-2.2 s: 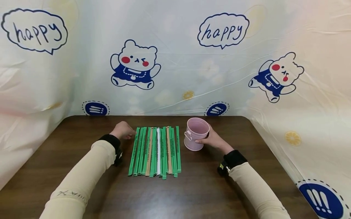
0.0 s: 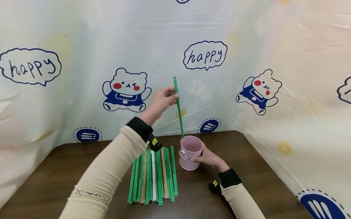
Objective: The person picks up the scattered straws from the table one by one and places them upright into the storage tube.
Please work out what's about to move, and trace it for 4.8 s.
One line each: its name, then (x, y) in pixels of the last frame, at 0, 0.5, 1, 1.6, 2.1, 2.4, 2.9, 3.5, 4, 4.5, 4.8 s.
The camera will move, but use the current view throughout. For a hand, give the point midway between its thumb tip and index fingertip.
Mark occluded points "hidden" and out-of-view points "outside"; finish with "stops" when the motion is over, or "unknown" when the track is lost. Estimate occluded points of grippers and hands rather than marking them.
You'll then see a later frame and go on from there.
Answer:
green paper-wrapped straw: (179, 108) (196, 128) (196, 134) (192, 132) stops
left hand: (172, 93) (193, 118) (193, 129) (187, 128) (156, 120) (142, 126) (126, 152) (129, 159) (128, 157) (129, 158) (131, 157)

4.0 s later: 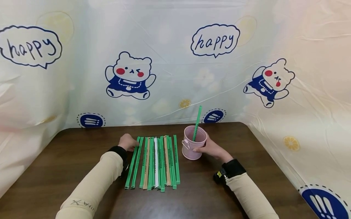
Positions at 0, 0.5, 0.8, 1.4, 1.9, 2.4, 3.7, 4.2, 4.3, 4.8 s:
green paper-wrapped straw: (132, 162) (135, 163) (136, 163) (135, 158) (151, 109) (184, 102) (190, 121) stops
left hand: (131, 146) (132, 146) (134, 146) (135, 141) (147, 88) (178, 87) (184, 115) (162, 112) (155, 114) (136, 142)

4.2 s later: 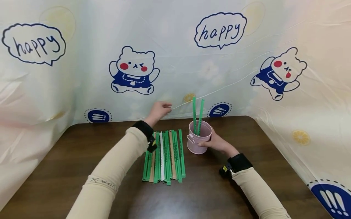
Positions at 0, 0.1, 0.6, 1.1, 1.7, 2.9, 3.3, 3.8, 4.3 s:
green paper-wrapped straw: (146, 162) (146, 162) (146, 162) (145, 156) (143, 142) (206, 116) (207, 118) (203, 117) (203, 117)
left hand: (166, 107) (159, 109) (141, 138) (143, 139) (143, 121) (205, 103) (204, 111) (199, 111) (172, 101)

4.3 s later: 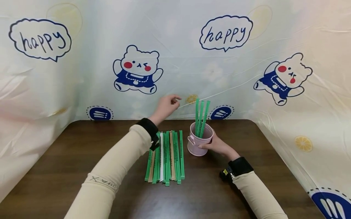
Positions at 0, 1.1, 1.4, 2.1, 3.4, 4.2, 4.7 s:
green paper-wrapped straw: (149, 162) (149, 162) (148, 154) (146, 150) (192, 94) (196, 115) (195, 117)
left hand: (175, 101) (147, 138) (147, 138) (145, 132) (187, 75) (190, 103) (188, 109)

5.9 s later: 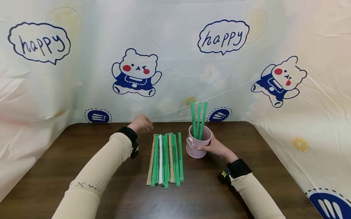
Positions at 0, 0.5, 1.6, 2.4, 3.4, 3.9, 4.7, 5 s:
brown paper-wrapped straw: (151, 159) (151, 159) (142, 158) (142, 132) (197, 101) (204, 116) (206, 123) (205, 123)
left hand: (147, 126) (147, 141) (143, 139) (140, 112) (192, 81) (202, 101) (204, 114) (202, 111)

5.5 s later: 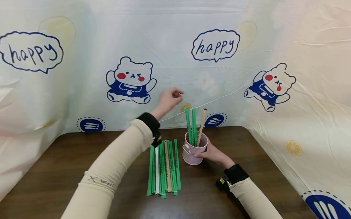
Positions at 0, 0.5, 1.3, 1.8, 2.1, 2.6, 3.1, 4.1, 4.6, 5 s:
green paper-wrapped straw: (151, 169) (151, 169) (151, 168) (149, 166) (157, 142) (188, 100) (197, 124) (199, 127) stops
left hand: (177, 96) (143, 129) (148, 149) (148, 146) (153, 124) (181, 88) (193, 114) (161, 128) (150, 149) (152, 148)

